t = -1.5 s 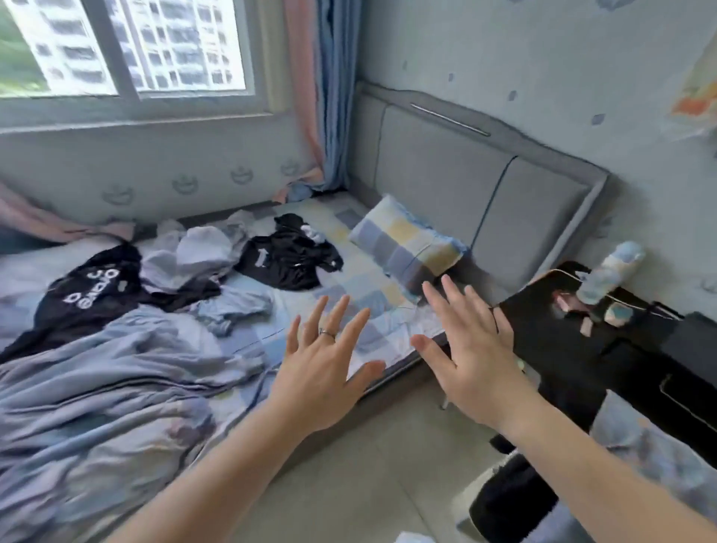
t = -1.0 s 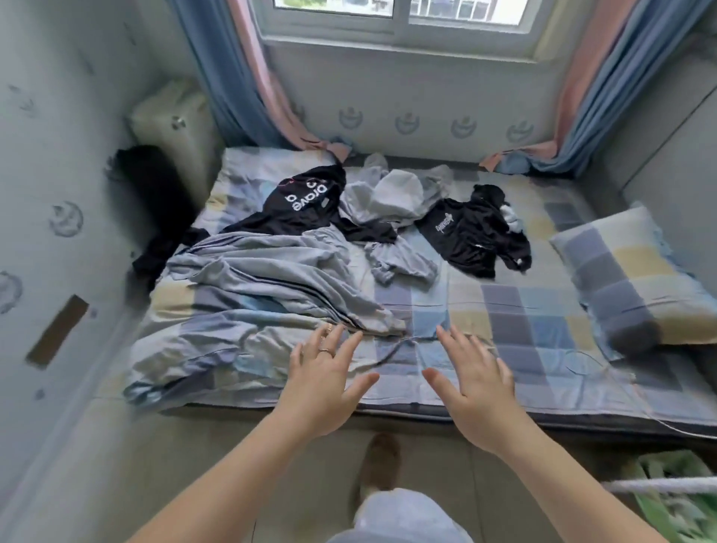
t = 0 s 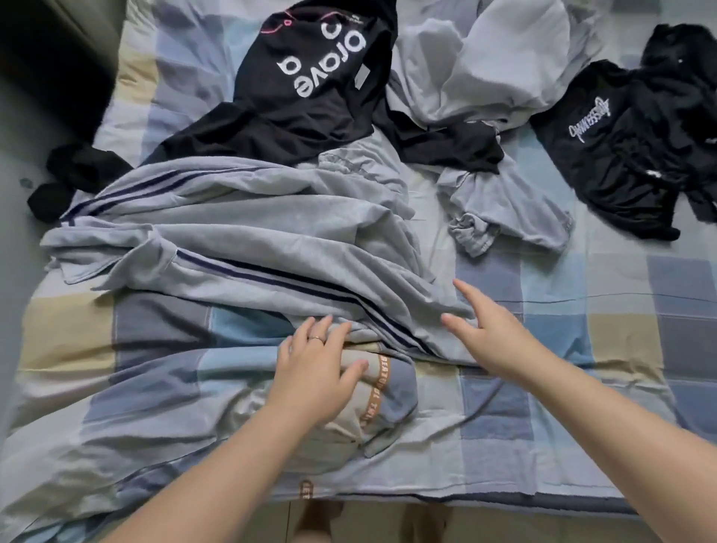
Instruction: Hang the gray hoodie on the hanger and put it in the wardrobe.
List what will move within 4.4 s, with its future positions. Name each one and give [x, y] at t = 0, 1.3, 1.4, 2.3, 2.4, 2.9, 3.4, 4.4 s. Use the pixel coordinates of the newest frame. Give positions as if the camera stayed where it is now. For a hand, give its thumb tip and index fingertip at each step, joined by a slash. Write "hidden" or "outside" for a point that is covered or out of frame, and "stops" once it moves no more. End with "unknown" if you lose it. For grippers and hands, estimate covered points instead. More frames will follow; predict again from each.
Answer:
gray zip-up jacket with striped sleeves: [269, 246] [355, 305] [399, 322] hidden hidden hidden hidden hidden
left hand: [364, 354]/[349, 315] [454, 390]/[454, 357] [502, 408]/[497, 384] unknown
right hand: [441, 313]/[451, 277] [494, 381]/[498, 381] [562, 412]/[539, 390] unknown

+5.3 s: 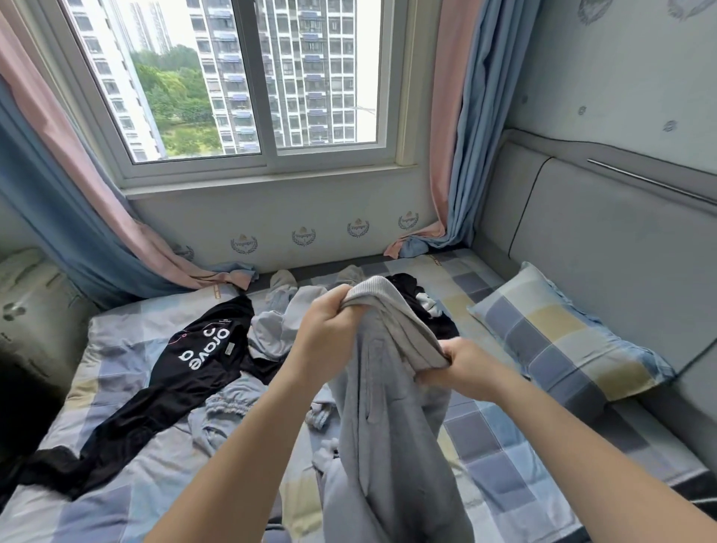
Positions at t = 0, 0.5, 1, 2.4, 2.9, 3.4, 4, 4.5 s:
gray zip-up jacket with striped sleeves: [392, 425] [385, 419] [431, 432] [418, 444] [469, 439] [469, 454] [461, 463] [466, 469]
left hand: [363, 298]/[361, 312] [360, 335]/[377, 296] [403, 355]/[416, 340] [396, 373]/[393, 320] [403, 337]/[402, 337] [391, 329]/[396, 309] [389, 322]/[394, 311] [399, 348]/[390, 360]
right hand: [417, 382]/[422, 375] [408, 326]/[410, 332] [402, 332]/[410, 331] [430, 302]/[449, 327] [451, 293]/[460, 306] [457, 294]/[459, 312] [461, 292]/[465, 313] [433, 292]/[437, 305]

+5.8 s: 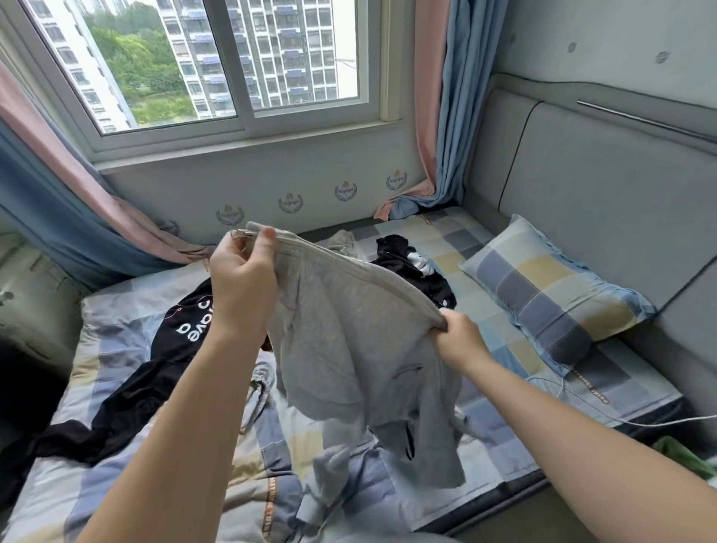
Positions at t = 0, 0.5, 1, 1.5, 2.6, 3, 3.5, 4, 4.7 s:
gray zip-up jacket with striped sleeves: [364, 353] [425, 383] [383, 404] [346, 380] [370, 385] [335, 392] [371, 394] [407, 360] [351, 403]
left hand: [267, 227]/[270, 244] [378, 342]/[368, 269] [366, 306]/[359, 318] [310, 294]/[304, 304] [341, 309]/[340, 313] [322, 318]/[326, 310] [337, 367]/[342, 352] [374, 317]/[363, 322] [311, 287]/[325, 298]
right hand: [436, 333]/[433, 336] [391, 305]/[386, 303] [397, 347]/[403, 329] [441, 345]/[444, 349] [431, 256]/[438, 255] [364, 316]/[367, 303] [422, 284]/[419, 279] [426, 287]/[408, 291] [410, 334]/[406, 334]

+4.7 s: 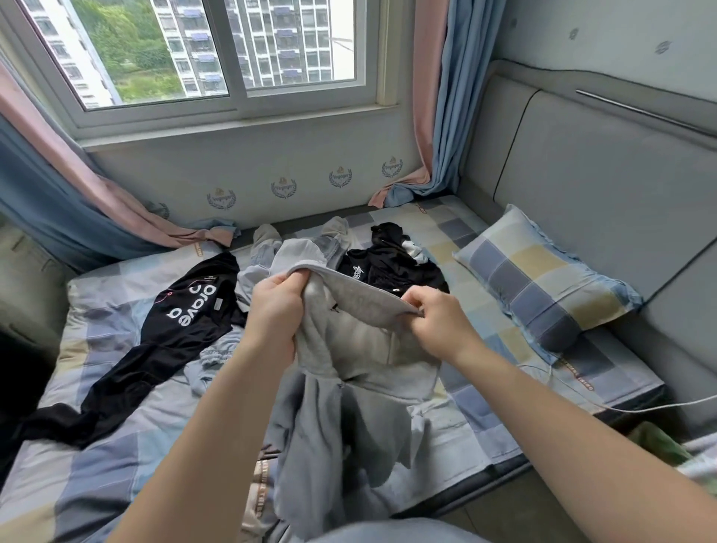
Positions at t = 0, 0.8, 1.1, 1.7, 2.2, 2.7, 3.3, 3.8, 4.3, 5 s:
gray zip-up jacket with striped sleeves: [347, 386] [360, 388] [375, 387] [375, 383] [377, 392] [375, 401] [364, 415] [367, 473] outside hidden
left hand: [309, 269]/[322, 281] [307, 332]/[322, 343] [316, 330]/[332, 345] [328, 370]/[331, 348] [333, 337]/[342, 340] [330, 309]/[347, 315] [317, 325]/[334, 325] [362, 389]/[375, 403] outside unknown
right hand: [406, 319]/[403, 319] [410, 293]/[389, 307] [420, 282]/[405, 292] [423, 286]/[405, 285] [402, 288]/[376, 298] [406, 351]/[414, 339] [414, 377]/[411, 387] [429, 471]/[433, 471] outside unknown

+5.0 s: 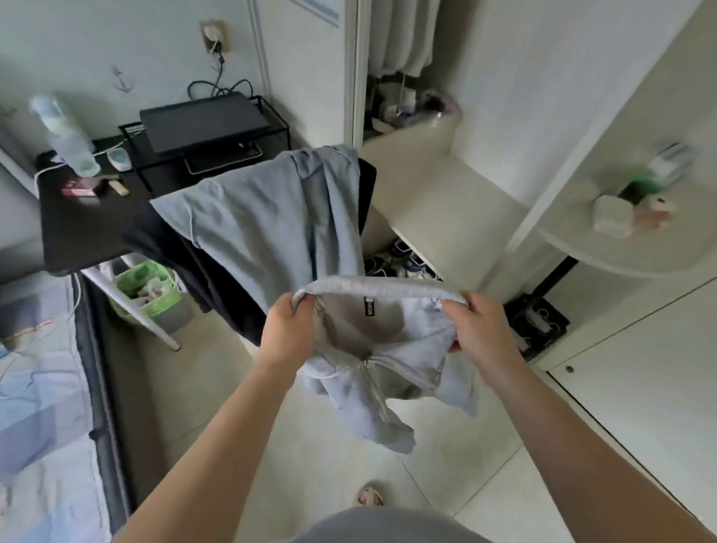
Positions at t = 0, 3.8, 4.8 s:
gray zip-up jacket with striped sleeves: [381, 353] outside hidden

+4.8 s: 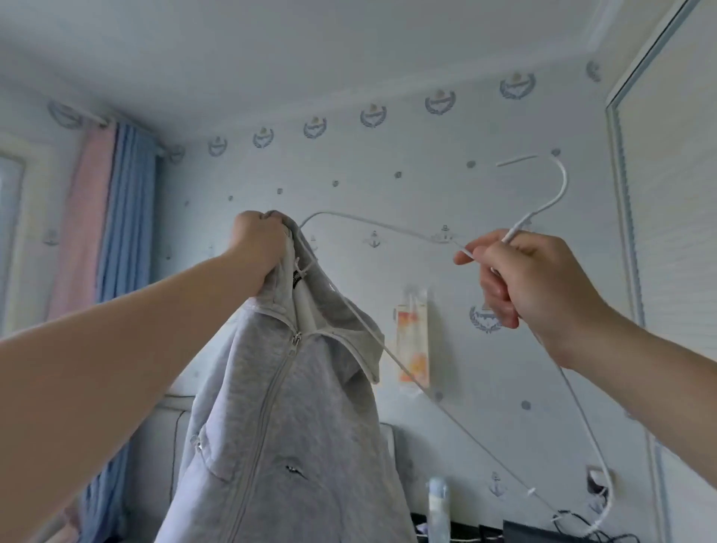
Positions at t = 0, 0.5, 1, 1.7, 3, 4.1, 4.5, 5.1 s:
gray zip-up jacket with striped sleeves: [291, 414] outside outside outside outside outside outside outside
white wire hanger: [476, 319] [146, 530] outside outside outside outside outside outside
left hand: [272, 219]/[290, 227] [35, 374]/[27, 397] outside outside outside outside outside outside
right hand: [481, 252]/[464, 271] [178, 449]/[147, 469] outside outside outside outside outside outside

